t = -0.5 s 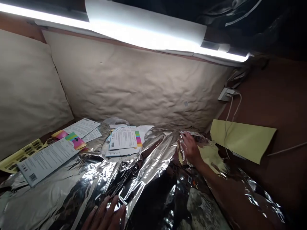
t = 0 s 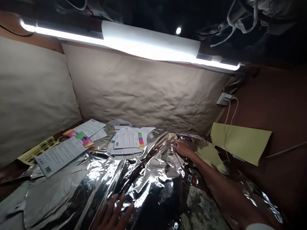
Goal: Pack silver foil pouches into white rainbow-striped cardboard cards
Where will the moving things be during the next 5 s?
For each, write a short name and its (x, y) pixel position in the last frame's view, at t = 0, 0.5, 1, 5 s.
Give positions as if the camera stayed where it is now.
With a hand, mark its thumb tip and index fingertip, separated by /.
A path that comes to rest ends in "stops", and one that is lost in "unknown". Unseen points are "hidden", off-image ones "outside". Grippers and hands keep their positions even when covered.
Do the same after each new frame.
silver foil pouch: (156, 182) (155, 179) (149, 184) (170, 203)
right hand: (174, 144)/(175, 139) (155, 136)/(157, 132) (144, 201)/(139, 198) unknown

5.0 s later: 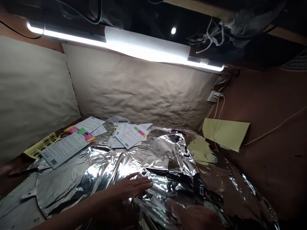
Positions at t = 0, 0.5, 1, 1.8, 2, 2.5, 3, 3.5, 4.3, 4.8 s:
silver foil pouch: (166, 182) (166, 189) (165, 156) (167, 161) (168, 161) (166, 162) (164, 160) (162, 140) (154, 172) (156, 175)
left hand: (137, 198)/(151, 187) (135, 204)/(148, 204) (148, 150)/(144, 157) (152, 162)/(152, 146) (156, 178)/(154, 161) unknown

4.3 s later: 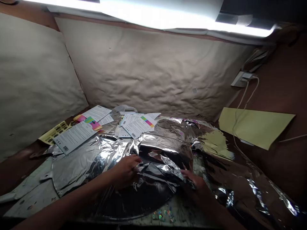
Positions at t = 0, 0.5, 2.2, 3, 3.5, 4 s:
silver foil pouch: (162, 165) (164, 169) (162, 168) (164, 164) (162, 161) (162, 177)
right hand: (182, 182)/(177, 179) (184, 182)/(176, 168) (179, 158)/(176, 161) (178, 163)/(175, 152) (169, 169)/(170, 154) (181, 212)/(177, 188)

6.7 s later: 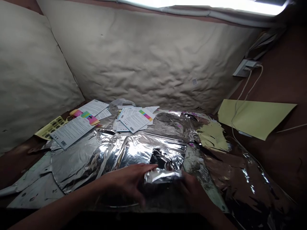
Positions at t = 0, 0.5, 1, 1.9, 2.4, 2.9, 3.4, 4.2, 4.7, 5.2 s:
silver foil pouch: (163, 172) (163, 163) (163, 167) (159, 167) (172, 166) (176, 158) (176, 154) (174, 163) (173, 156) (172, 149)
white rainbow-striped cardboard card: (136, 119) (136, 119) (136, 119) (136, 119) (136, 119) (136, 119) (136, 119) (136, 119) (136, 119) (143, 119)
left hand: (150, 211)/(160, 175) (156, 165)/(148, 171) (164, 183)/(165, 155) (152, 151)/(153, 150) (157, 167)/(162, 157) unknown
right hand: (175, 179)/(170, 176) (171, 163)/(170, 170) (168, 166)/(174, 175) (164, 172)/(165, 155) (178, 170)/(176, 164) (180, 163)/(179, 161) (180, 157)/(186, 147) (187, 179)/(183, 164) unknown

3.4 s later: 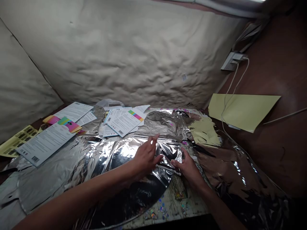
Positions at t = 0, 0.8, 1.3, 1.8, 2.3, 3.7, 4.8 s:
silver foil pouch: (169, 155) (167, 166) (166, 159) (164, 152) (162, 144) (177, 130) (174, 154)
white rainbow-striped cardboard card: (126, 121) (126, 121) (126, 121) (133, 121) (140, 141) (136, 129) (146, 145)
left hand: (163, 157)/(160, 137) (166, 177)/(165, 154) (156, 183)/(163, 172) (125, 123)/(123, 112) (134, 134)/(142, 130) (146, 140)/(146, 118) (149, 157)/(164, 136)
right hand: (174, 158)/(179, 146) (181, 184)/(176, 166) unknown

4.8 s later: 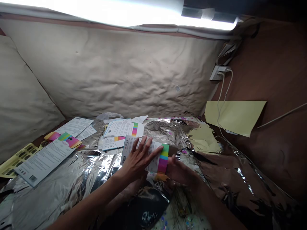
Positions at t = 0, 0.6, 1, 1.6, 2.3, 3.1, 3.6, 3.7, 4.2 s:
white rainbow-striped cardboard card: (145, 157) (149, 176) (142, 185) (146, 190) (146, 194) (146, 198) (144, 196) stops
left hand: (149, 170)/(161, 147) (161, 184)/(154, 154) (154, 188)/(152, 166) (159, 192)/(152, 167) (161, 195)/(152, 170) (161, 192)/(154, 168) (158, 190)/(151, 167) (158, 190)/(152, 168) (156, 183)/(152, 167)
right hand: (169, 156)/(155, 162) (161, 160)/(165, 144) (159, 164)/(158, 153) (159, 161)/(159, 156) (162, 163)/(158, 162) (157, 179)/(154, 164) (156, 174)/(156, 171) (155, 173)/(156, 171) (156, 169)/(157, 168)

